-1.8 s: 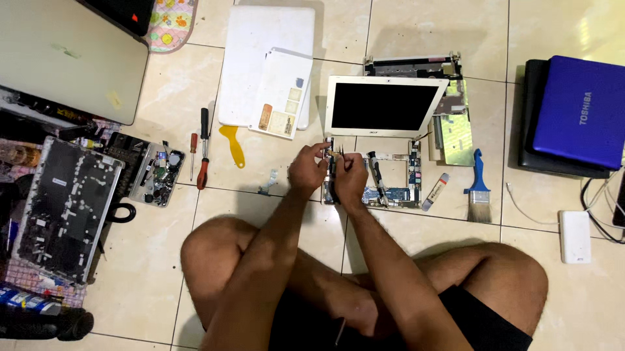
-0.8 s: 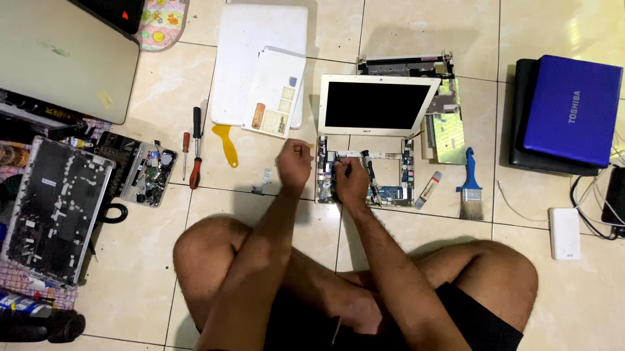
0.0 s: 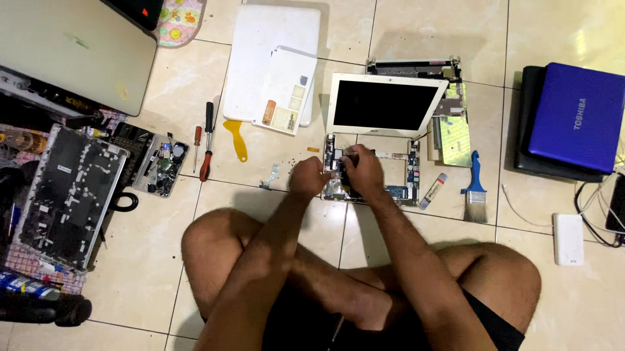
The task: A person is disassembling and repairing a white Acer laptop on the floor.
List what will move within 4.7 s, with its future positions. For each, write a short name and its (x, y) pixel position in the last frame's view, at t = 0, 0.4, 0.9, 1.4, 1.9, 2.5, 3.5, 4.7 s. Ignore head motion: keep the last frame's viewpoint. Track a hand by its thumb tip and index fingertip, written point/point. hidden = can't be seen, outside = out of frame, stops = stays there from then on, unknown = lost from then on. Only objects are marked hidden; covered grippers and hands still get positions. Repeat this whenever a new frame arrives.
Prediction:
white Acer laptop with exposed motherboard: (377, 138) (380, 138) (382, 145) (397, 177) (396, 178) stops
thin black tweezers: (352, 159) (376, 157) (396, 150) (365, 153) (355, 154) stops
left hand: (334, 175)/(321, 173) (334, 171)/(322, 172) (329, 155)/(332, 144) (343, 156)/(341, 146) (343, 156)/(340, 149) stops
right hand: (344, 158)/(350, 152) (372, 165)/(380, 149) (396, 155)/(402, 137) (364, 158)/(359, 147) (358, 156)/(350, 150) (357, 157)/(349, 151) stops

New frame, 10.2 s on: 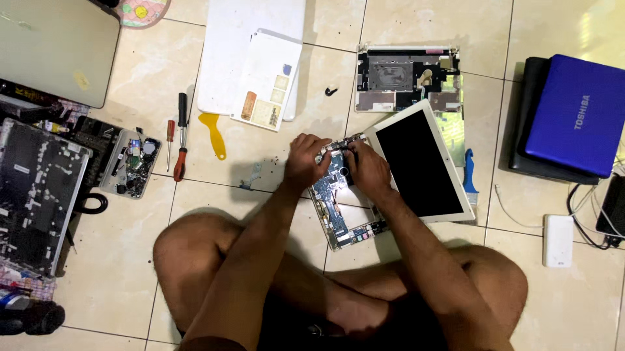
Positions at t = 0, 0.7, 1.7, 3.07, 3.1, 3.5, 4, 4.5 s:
left hand: (329, 153)/(332, 143) (328, 152)/(335, 147) (339, 151)/(337, 148) (343, 148)/(336, 144) (344, 148)/(335, 143) (327, 142)/(332, 141) (331, 149)/(333, 147) (331, 148)/(333, 145)

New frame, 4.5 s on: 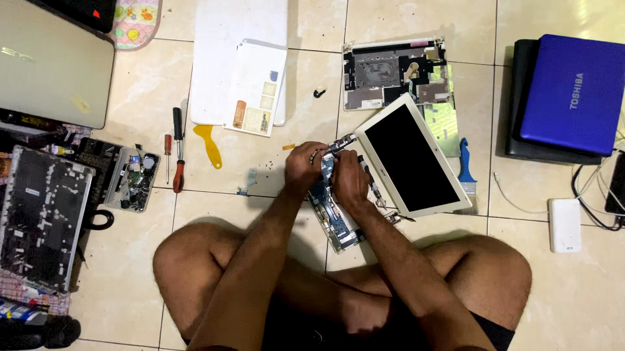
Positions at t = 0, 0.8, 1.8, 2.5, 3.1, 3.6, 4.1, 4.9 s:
white Acer laptop with exposed motherboard: (381, 175) (381, 174) (380, 170) (381, 170) (383, 171) (382, 171) (367, 154) (345, 120)
thin black tweezers: (335, 162) (333, 154) (330, 154) (334, 152) (333, 155) (362, 154) (356, 146) (387, 152)
left hand: (324, 150)/(327, 147) (323, 157)/(325, 148) (323, 155)/(323, 157) (322, 157)/(324, 153) (324, 155)/(328, 154) (330, 145)/(327, 141) (309, 149)/(312, 151) (303, 152)/(296, 142)
right hand: (337, 160)/(338, 159) (333, 160)/(334, 153) (336, 157)/(333, 151) (333, 159)/(329, 149) (335, 162)/(332, 150) (364, 167)/(363, 149) (361, 161)/(360, 145) (387, 145)/(390, 127)

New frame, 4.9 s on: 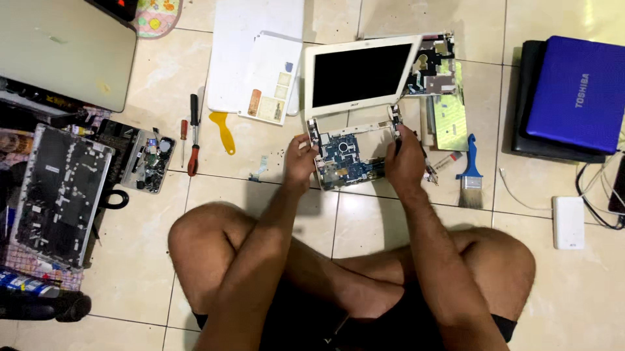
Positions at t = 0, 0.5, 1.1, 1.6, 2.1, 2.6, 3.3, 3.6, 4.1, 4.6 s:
white Acer laptop with exposed motherboard: (356, 115) (356, 110) (367, 120) (366, 120) (365, 119) (365, 121) (364, 119) (350, 118) (349, 127) (349, 129)
thin black tweezers: (397, 146) (415, 164) (415, 164) (415, 164) (415, 164) (415, 164) (415, 164) (418, 159) (423, 149) (338, 141)
left hand: (314, 145)/(308, 136) (318, 137)/(308, 125) (318, 132)/(318, 132) (321, 136)/(321, 134) (321, 140)/(321, 134) (322, 143)/(319, 135) (318, 140)/(317, 133) (296, 127)/(294, 116) (296, 103)/(301, 93) (302, 129)/(306, 102)
right hand: (396, 140)/(400, 122) (323, 138)/(328, 137) (322, 136)/(336, 151) (329, 142)/(337, 144) (322, 149)/(332, 143) (331, 147)/(336, 152) (319, 147)/(324, 136) (380, 140)/(381, 141) (445, 146)/(444, 146) (338, 141)/(338, 132)

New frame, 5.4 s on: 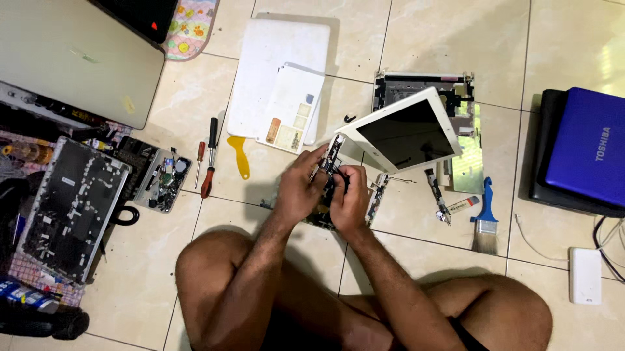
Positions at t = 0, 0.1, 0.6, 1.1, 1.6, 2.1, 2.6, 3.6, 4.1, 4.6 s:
white Acer laptop with exposed motherboard: (371, 161) (370, 157) (371, 161) (371, 160) (372, 163) (371, 176) (375, 173) (395, 208) stops
thin black tweezers: (340, 175) (340, 173) (341, 178) (341, 178) (339, 179) (358, 157) (346, 174) (351, 182) hidden hidden
left hand: (321, 170)/(328, 141) (321, 169)/(328, 141) (319, 162)/(323, 139) (319, 162)/(324, 141) (322, 168)/(326, 145) (318, 176)/(322, 154) (321, 172)/(326, 145) (341, 183)/(342, 178) (340, 182)/(339, 186) (339, 182)/(336, 186)
right hand: (339, 172)/(339, 172) (338, 171)/(339, 171) (340, 175)/(340, 178) (337, 175)/(336, 178) (335, 176)/(337, 175) (363, 158)/(359, 157) (333, 181)/(327, 175) (354, 180)/(354, 181) (354, 182)/(348, 176) (354, 181)/(348, 175)

